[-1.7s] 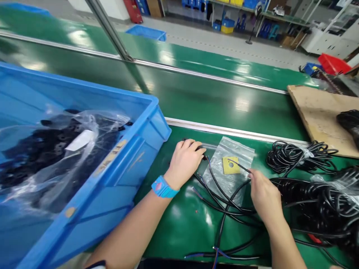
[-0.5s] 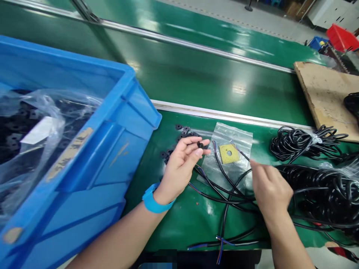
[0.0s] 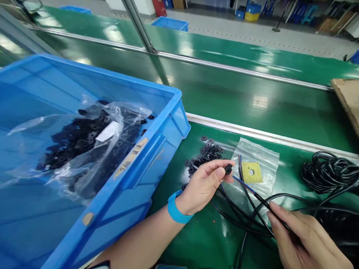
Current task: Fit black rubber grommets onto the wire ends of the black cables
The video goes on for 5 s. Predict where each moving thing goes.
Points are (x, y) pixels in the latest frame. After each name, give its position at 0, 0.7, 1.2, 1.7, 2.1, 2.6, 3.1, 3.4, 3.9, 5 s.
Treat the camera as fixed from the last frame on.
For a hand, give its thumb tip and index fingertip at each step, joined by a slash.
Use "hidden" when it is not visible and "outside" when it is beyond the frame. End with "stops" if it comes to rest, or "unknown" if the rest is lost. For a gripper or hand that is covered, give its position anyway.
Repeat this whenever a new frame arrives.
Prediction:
black cable with stripped wire ends: (264, 202) (256, 209) (262, 219) (261, 217) (263, 220) (265, 219) (266, 223) (267, 214) (264, 219) outside
black rubber grommet: (228, 170) (243, 199) (243, 215) (243, 213) (244, 216) (248, 213) (251, 220) (252, 208) (250, 210) outside
left hand: (226, 170)/(233, 164) (251, 215)/(248, 197) (253, 244)/(252, 213) (254, 240)/(250, 209) (260, 241)/(255, 212) (255, 224)/(251, 207) (259, 238)/(258, 219) (256, 223)/(258, 195) (261, 230)/(256, 204) (222, 172)/(224, 165)
right hand: (271, 215)/(272, 205) (261, 212)/(258, 212) (258, 218)/(254, 216) (255, 218)/(251, 218) (249, 217)/(248, 224) (257, 216)/(253, 212) (257, 223)/(250, 219) (261, 213)/(255, 209) (258, 216)/(251, 210) (345, 193)/(343, 170)

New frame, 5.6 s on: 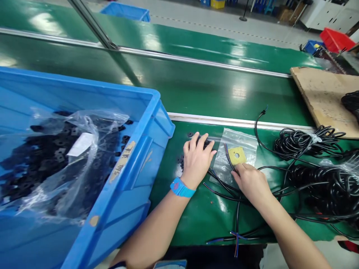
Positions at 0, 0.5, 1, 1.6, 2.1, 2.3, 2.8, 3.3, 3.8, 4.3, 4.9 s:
black cable with stripped wire ends: (233, 169) (243, 166) (247, 166) (244, 168) (242, 172) (241, 178) (237, 179) (238, 184) (241, 181) (240, 183) (238, 183)
black rubber grommet: hidden (213, 152) (212, 152) (214, 152) (212, 155) (217, 158) (224, 175) (227, 181) (231, 181) stops
left hand: (214, 151)/(214, 144) (215, 155)/(213, 155) (218, 157)/(215, 146) (210, 154)/(214, 147) (210, 156)/(213, 149) (221, 163)/(219, 154) (230, 184)/(227, 171) (234, 195)/(232, 178) (237, 193)/(234, 178) (238, 187)/(234, 177) (238, 194)/(236, 180)
right hand: (235, 173)/(239, 174) (251, 176)/(245, 168) (253, 172)/(249, 167) (252, 174)/(249, 168) (250, 179)/(248, 171) (250, 183)/(246, 179) (246, 182)/(243, 179) (242, 187)/(237, 185) (241, 183)/(237, 188) (240, 186)/(236, 184) (237, 184)/(232, 186)

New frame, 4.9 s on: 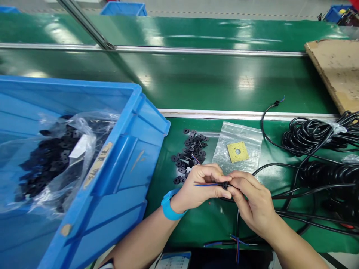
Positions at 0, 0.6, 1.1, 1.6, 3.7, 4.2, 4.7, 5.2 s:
black cable with stripped wire ends: (232, 186) (235, 189) (236, 188) (235, 189) (275, 129) stops
black cable with stripped wire ends: hidden hidden hidden hidden (255, 151) (241, 164) (248, 162) (246, 165)
black rubber grommet: (225, 185) (230, 184) (231, 185) (229, 186) (279, 113) stops
left hand: (232, 200)/(230, 183) (228, 194)/(230, 181) (231, 198)/(234, 179) (234, 201)/(233, 181) (222, 251)/(214, 238) (206, 145)/(210, 135) (209, 143)/(216, 139) (216, 166)/(222, 162)
right hand: (231, 188)/(226, 189) (231, 193)/(225, 194) (231, 192)/(230, 199) (230, 192)/(225, 192) (265, 163)/(257, 150) (252, 178)/(246, 166) (257, 174)/(252, 162) (251, 172)/(250, 174)

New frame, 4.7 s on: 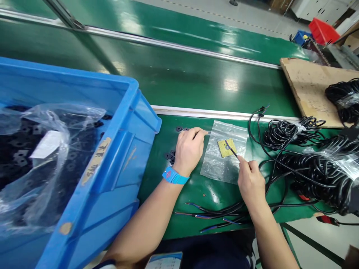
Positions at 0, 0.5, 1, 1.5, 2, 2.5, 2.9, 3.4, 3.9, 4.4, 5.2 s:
black cable with stripped wire ends: (237, 156) (235, 160) (244, 161) (237, 169) (237, 171) (231, 175) (227, 177) (226, 183) (225, 185) (226, 182) (226, 181)
black rubber grommet: hidden (207, 155) (206, 148) (206, 158) (206, 163) (211, 167) (216, 174) (217, 184) (220, 187) (220, 182) (220, 180)
left hand: (204, 140)/(209, 137) (209, 161)/(214, 158) (206, 155)/(205, 146) (202, 159)/(203, 152) (209, 170)/(206, 157) (213, 176)/(211, 162) (218, 179)/(219, 169) (224, 197)/(218, 182) (227, 198)/(221, 187) (227, 194)/(225, 180) (226, 189)/(224, 174)
right hand: (245, 167)/(240, 157) (240, 165)/(239, 167) (246, 167)/(242, 162) (244, 174)/(241, 168) (244, 172)/(242, 169) (238, 178)/(235, 175) (239, 183)/(232, 179) (229, 185)/(223, 186) (226, 185)/(225, 192) (225, 184)/(228, 193) (226, 182)/(221, 181)

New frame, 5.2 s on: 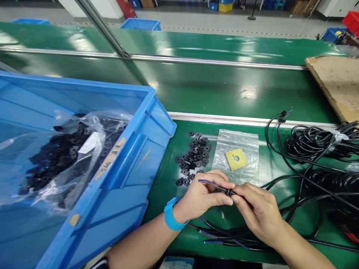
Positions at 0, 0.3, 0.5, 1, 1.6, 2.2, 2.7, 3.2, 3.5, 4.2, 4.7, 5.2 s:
black cable with stripped wire ends: (236, 194) (236, 192) (227, 177) (259, 131) (245, 132) stops
black cable with stripped wire ends: hidden hidden hidden hidden hidden (240, 167) (248, 180) (249, 173) (249, 173) (251, 175) (245, 177) (233, 181)
black rubber grommet: (229, 192) (229, 189) (212, 176) (254, 111) (232, 119) stops
black rubber grommet: hidden hidden hidden hidden hidden hidden (208, 158) (224, 181) (224, 181) (212, 155) (212, 160) (224, 176)
left hand: (235, 206)/(233, 186) (232, 202)/(232, 183) (219, 183)/(218, 171) (208, 164)/(206, 152) (197, 165)/(194, 154) (205, 161)/(204, 158) (208, 164)/(210, 160) (222, 186)/(228, 184) (222, 186)/(227, 184) (206, 161)/(207, 153) (203, 163)/(206, 155) (222, 183)/(222, 172)
right hand: (235, 196)/(229, 194) (235, 192)/(230, 187) (243, 180)/(239, 171) (277, 148)/(289, 129) (275, 227)/(270, 219) (247, 182)/(240, 167) (256, 189)/(255, 183) (258, 182)/(252, 173) (255, 180)/(253, 176) (257, 183)/(253, 176) (254, 184)/(251, 178) (244, 188)/(239, 182)

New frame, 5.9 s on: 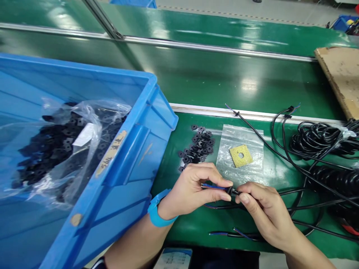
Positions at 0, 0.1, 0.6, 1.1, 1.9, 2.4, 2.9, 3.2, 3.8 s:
black cable with stripped wire ends: (240, 194) (240, 195) (238, 193) outside (255, 132) stops
black cable with stripped wire ends: (229, 204) (229, 204) (229, 204) (229, 204) (234, 205) (248, 168) (248, 165) (248, 166) (259, 188)
black rubber grommet: (232, 192) (232, 193) (231, 191) (240, 159) (253, 112) stops
black rubber grommet: hidden hidden hidden hidden hidden (215, 163) (219, 162) (215, 158) (222, 166)
left hand: (232, 200)/(233, 188) (234, 201)/(233, 190) (237, 201)/(235, 189) (156, 144)/(164, 136) (208, 167)/(207, 168) (215, 163)/(218, 160) (223, 172)/(222, 154) (221, 166)/(217, 152) (222, 170)/(223, 160)
right hand: (239, 197)/(236, 203) (239, 197)/(238, 206) (234, 192)/(239, 206) (321, 180)/outside (244, 198)/(241, 197) (251, 173)/(249, 169) (256, 173)/(252, 168) (255, 175)/(249, 167) (262, 194)/(260, 186)

